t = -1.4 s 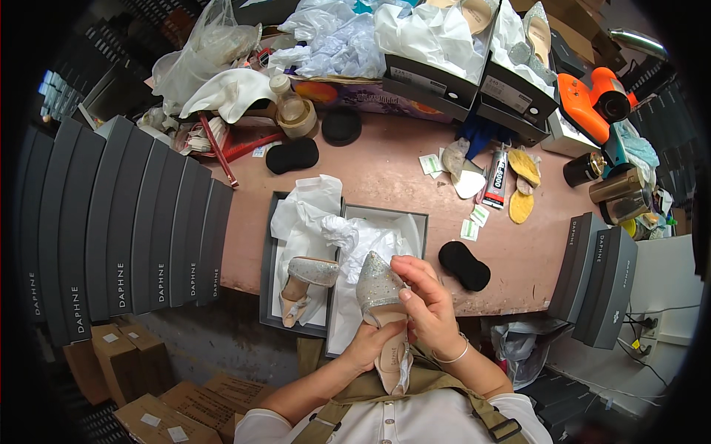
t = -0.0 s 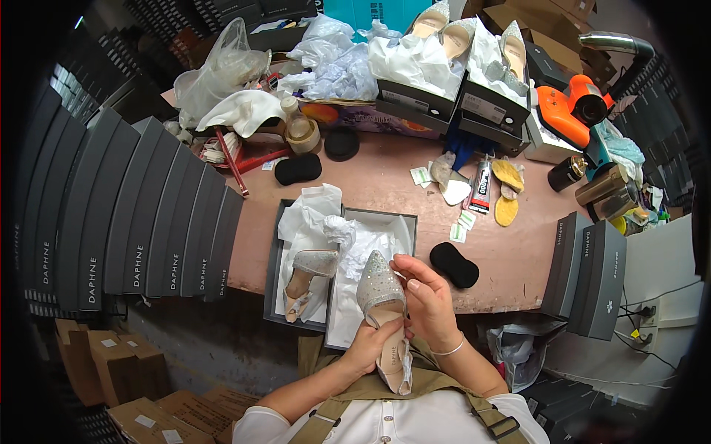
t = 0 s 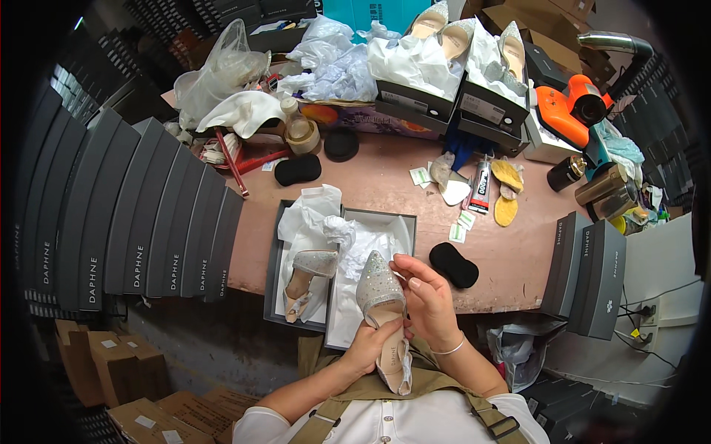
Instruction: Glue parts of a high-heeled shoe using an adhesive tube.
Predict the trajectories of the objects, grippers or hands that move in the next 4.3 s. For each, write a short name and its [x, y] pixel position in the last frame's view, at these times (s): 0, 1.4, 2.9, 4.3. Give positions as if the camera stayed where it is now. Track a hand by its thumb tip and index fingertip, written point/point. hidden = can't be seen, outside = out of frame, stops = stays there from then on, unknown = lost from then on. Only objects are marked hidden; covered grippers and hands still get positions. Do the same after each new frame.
right hand: [412, 282]/[398, 260] [408, 295]/[392, 277] [390, 299]/[384, 271] [409, 298]/[401, 271]

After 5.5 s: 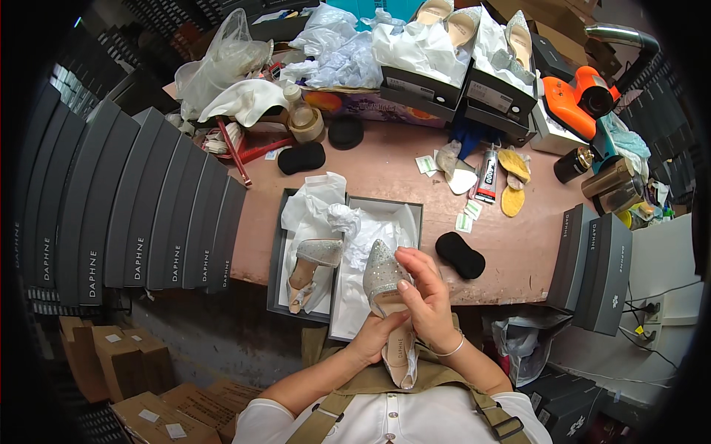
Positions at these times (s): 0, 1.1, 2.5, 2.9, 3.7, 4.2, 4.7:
left hand: [406, 311]/[409, 294] [403, 309]/[406, 293] [402, 311]/[406, 295] [403, 313]/[408, 297] [406, 319]/[415, 310] stops
right hand: [402, 285]/[398, 257] [394, 290]/[393, 259] [389, 293]/[391, 262] [391, 292]/[393, 263] [393, 266]/[396, 259] stops

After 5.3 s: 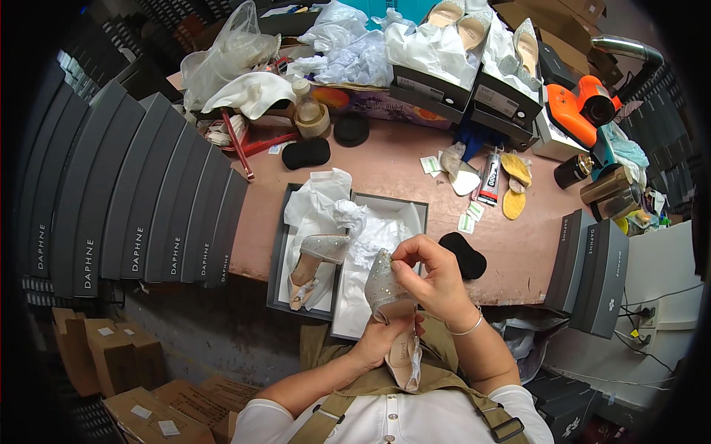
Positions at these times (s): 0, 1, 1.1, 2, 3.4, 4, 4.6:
silver rhinestone high-heeled shoe: [392, 309] [393, 296] [393, 294] [394, 317] stops
left hand: [409, 318]/[415, 310] [409, 306]/[418, 301] [408, 313]/[417, 306] [386, 268]/[388, 246] [384, 272]/[382, 254] stops
right hand: [398, 265]/[399, 257] [410, 299]/[419, 251] [403, 301]/[405, 265] [400, 306]/[399, 274] [397, 311]/[398, 281] stops

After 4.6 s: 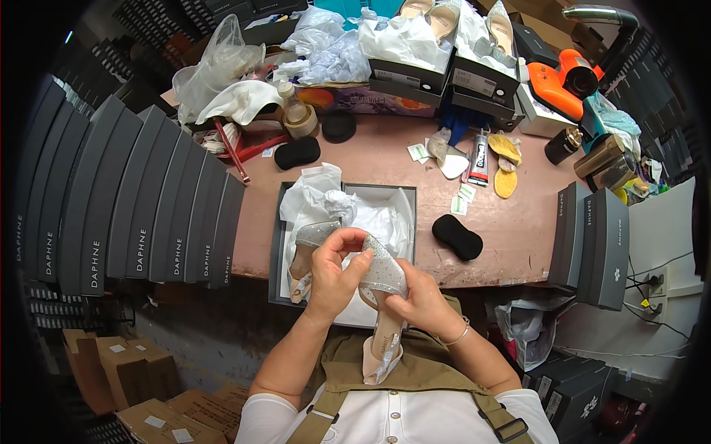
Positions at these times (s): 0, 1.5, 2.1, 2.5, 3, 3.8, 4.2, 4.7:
silver rhinestone high-heeled shoe: [384, 299] [383, 298] [392, 286] [401, 261] [381, 238] [374, 220] stops
silver rhinestone high-heeled shoe: [303, 254] [303, 254] [303, 254] [303, 254] [308, 255] [324, 285] [328, 291] [330, 304]
left hand: [369, 252]/[368, 239] [370, 255]/[365, 236] [365, 279]/[354, 244] [327, 284]/[313, 264] [309, 254]/[306, 240] [324, 297]/[322, 280] [328, 301]/[327, 284] [333, 313]/[337, 302]
right hand: [390, 294]/[388, 264] [388, 293]/[386, 262] [400, 276]/[394, 249] [410, 247]/[407, 223] [392, 230]/[397, 198] [380, 245]/[390, 210] [369, 271]/[368, 246] [367, 277]/[368, 255]

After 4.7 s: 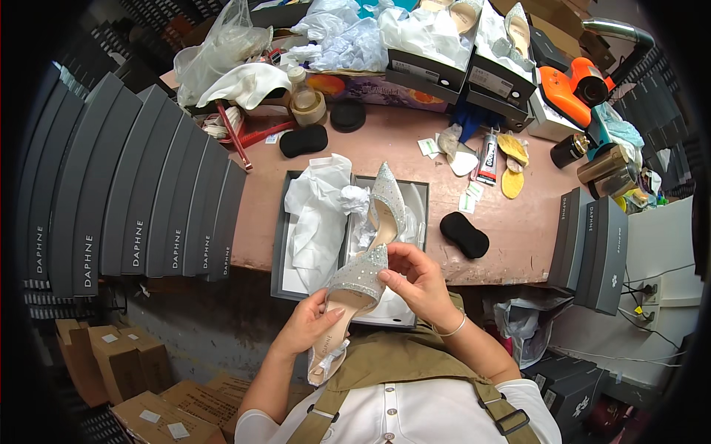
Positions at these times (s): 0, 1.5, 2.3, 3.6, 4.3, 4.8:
silver rhinestone high-heeled shoe: [345, 303] [347, 310] [355, 315] [377, 274] [401, 286] [397, 289]
left hand: [343, 310]/[346, 298] [345, 313]/[350, 279] [356, 305]/[362, 285] [374, 264]/[374, 250] [391, 284]/[392, 267] [389, 285]/[388, 267]
right hand: [382, 275]/[382, 251] [401, 283]/[392, 258] [387, 284]/[376, 249] [418, 266]/[415, 241] [424, 246]/[429, 220] [422, 249]/[422, 223]

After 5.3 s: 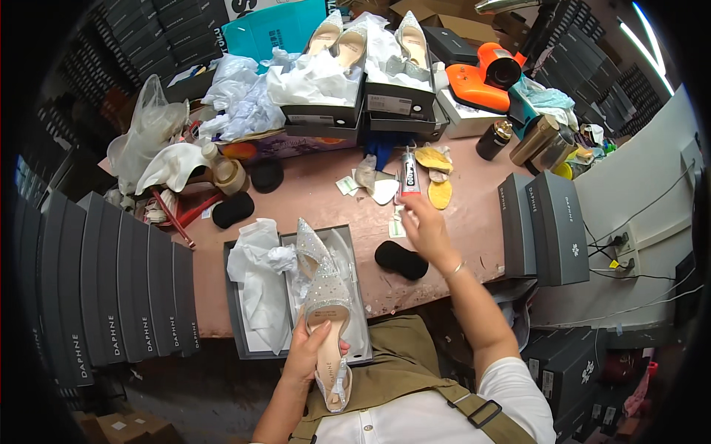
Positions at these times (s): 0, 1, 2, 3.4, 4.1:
silver rhinestone high-heeled shoe: [329, 327] [332, 324] [334, 341] [330, 349] [331, 349]
adhesive tube: [410, 174] [445, 188] [366, 273] [391, 296] [391, 295]
left hand: [328, 322]/[329, 313] [293, 318]/[338, 303] [308, 324]/[345, 326] [300, 331]/[336, 332] [301, 331]/[337, 332]
right hand: [403, 215]/[401, 202] [427, 194]/[431, 189] [345, 291]/[341, 294] [373, 307]/[381, 276] [373, 304]/[381, 275]

